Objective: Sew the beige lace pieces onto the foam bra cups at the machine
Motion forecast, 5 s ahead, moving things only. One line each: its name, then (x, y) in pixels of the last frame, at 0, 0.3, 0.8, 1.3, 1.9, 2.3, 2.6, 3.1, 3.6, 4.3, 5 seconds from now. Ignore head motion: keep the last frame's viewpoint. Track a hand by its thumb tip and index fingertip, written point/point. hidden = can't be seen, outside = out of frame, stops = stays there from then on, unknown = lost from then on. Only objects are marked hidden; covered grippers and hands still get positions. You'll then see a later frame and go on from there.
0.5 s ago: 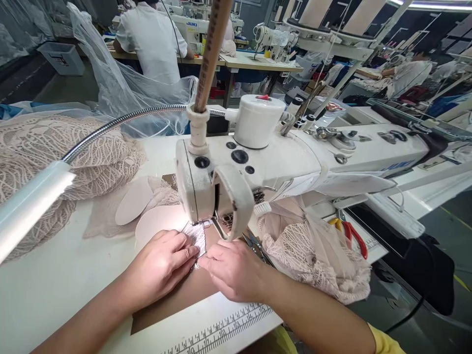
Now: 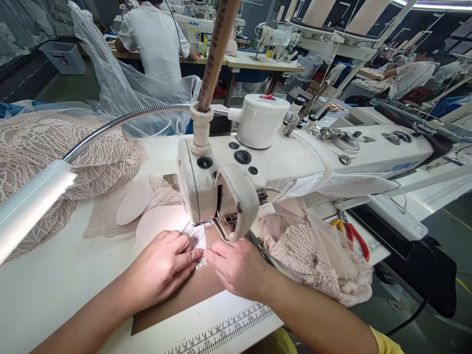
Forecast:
beige lace and foam bra cup assembly: (159, 218) (159, 215) (159, 211) (158, 206) (156, 204) (144, 229) (146, 232) (147, 234) (147, 234) (148, 231) (145, 225)
left hand: (192, 260)/(201, 256) (192, 247)/(199, 244) (192, 243)/(195, 246) (190, 242)/(200, 243) (183, 235)/(191, 236) (185, 253)/(187, 244) (197, 260)/(202, 251) (197, 263)/(196, 262) (197, 255)/(197, 259) (195, 249)/(202, 241) (191, 244)/(200, 242)
right hand: (217, 260)/(211, 260) (219, 261)/(211, 261) (218, 255)/(212, 255) (217, 244)/(204, 229) (220, 242)/(205, 229) (219, 235)/(211, 232) (220, 237)/(213, 238) (222, 248)/(214, 250) (213, 256)/(213, 258) (213, 255)/(219, 262) (214, 251)/(213, 253)

